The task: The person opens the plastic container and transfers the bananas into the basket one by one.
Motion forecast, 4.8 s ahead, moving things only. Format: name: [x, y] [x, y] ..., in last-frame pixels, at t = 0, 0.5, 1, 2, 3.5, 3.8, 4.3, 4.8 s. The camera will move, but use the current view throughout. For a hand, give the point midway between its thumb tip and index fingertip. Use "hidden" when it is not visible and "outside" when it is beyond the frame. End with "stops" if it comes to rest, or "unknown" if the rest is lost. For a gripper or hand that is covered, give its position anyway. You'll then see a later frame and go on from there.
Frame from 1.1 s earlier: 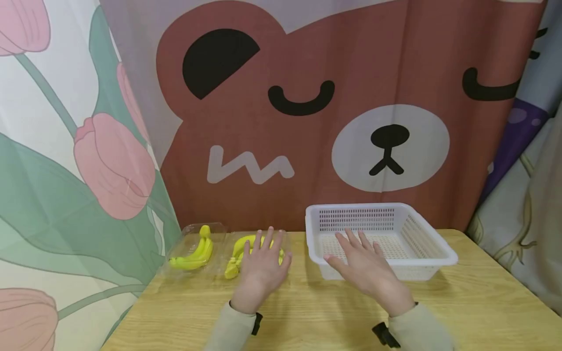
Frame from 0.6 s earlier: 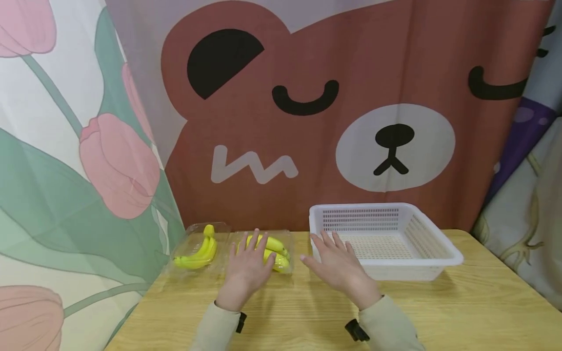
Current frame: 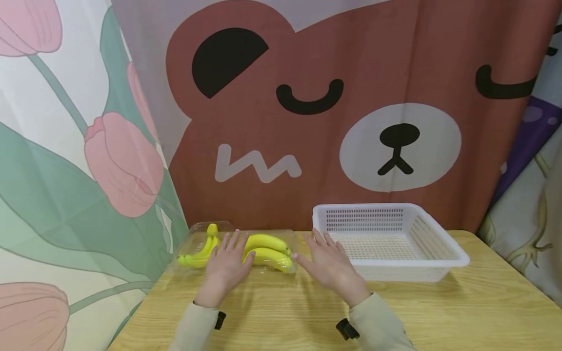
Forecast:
left hand: [254, 243] [253, 249] [251, 257] [254, 262] [248, 262] [247, 263] [241, 255] [235, 245]
right hand: [301, 243] [286, 249] [288, 260] [290, 268] [287, 266] [287, 265] [289, 259] [292, 250]

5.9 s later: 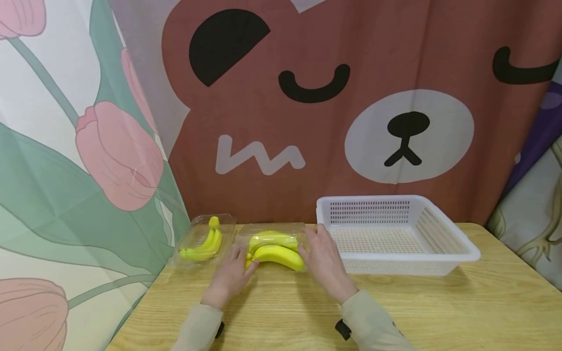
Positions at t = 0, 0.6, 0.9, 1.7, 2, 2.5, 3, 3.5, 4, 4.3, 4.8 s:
bunch of yellow bananas: [274, 238] [274, 238] [274, 238] [274, 238] [274, 238] [274, 238] [273, 234] [274, 234] [274, 228] [274, 224] [272, 216]
right hand: [301, 238] [302, 235] [303, 235] [304, 224] [298, 227] [283, 232] [278, 236] [280, 234] [281, 227] [282, 221] [282, 213]

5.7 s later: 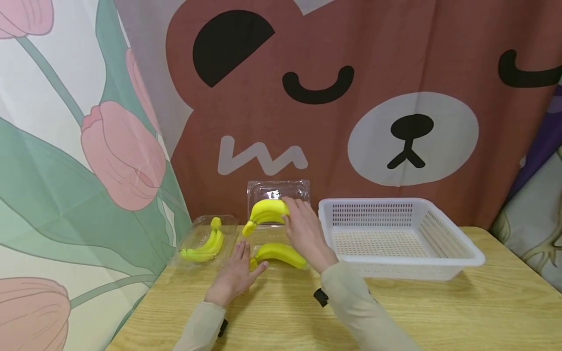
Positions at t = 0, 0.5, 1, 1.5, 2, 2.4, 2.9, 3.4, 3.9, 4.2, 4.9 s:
bunch of yellow bananas: [272, 210] [277, 212] [283, 214] [289, 213] [306, 212] [331, 211] [362, 212] [394, 222] [387, 228] [379, 229] [379, 231]
right hand: [284, 208] [291, 211] [298, 214] [303, 213] [322, 212] [347, 212] [380, 213] [412, 222] [404, 225] [394, 225] [393, 226]

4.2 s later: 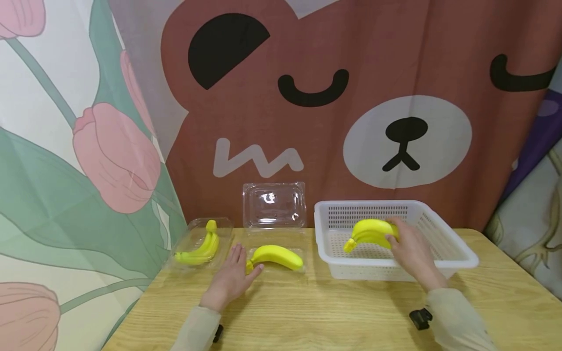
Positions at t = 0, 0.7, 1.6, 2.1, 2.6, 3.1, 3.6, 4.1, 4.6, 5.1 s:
right hand: [389, 227] [388, 229] [388, 228] [382, 226] [337, 222] [294, 233] [287, 237] [280, 248] stops

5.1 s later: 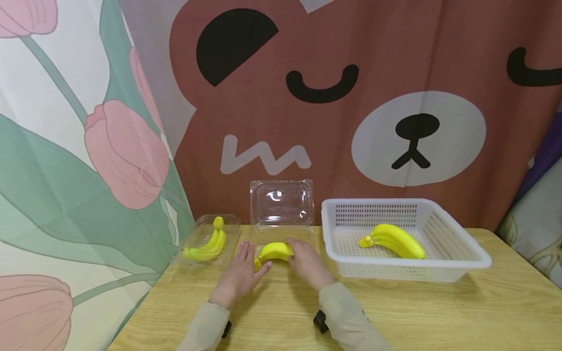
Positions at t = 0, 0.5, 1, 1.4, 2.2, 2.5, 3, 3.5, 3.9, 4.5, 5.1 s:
bunch of yellow bananas: [281, 251] [283, 240] [287, 227] [288, 223] [309, 214] [331, 210] [363, 218] [379, 225] [375, 229] [372, 241] [369, 245]
right hand: [289, 249] [291, 240] [299, 227] [299, 223] [324, 215] [345, 213] [380, 219] [396, 227] [392, 229] [388, 231] [387, 230]

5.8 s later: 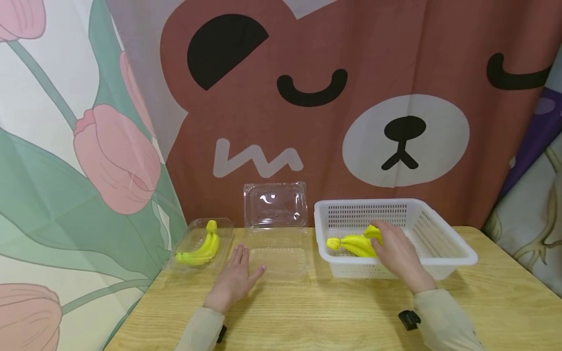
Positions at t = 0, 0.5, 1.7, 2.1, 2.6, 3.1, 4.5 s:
clear plastic container of bananas: [201, 245] [201, 245] [201, 245] [201, 245] [201, 245] [201, 245] [201, 258]
left hand: [257, 258] [256, 253] [193, 234] [176, 235] [175, 241] [177, 252] [178, 258]
right hand: [374, 231] [368, 231] [279, 244] [252, 251] [243, 251] [229, 261] [219, 275]

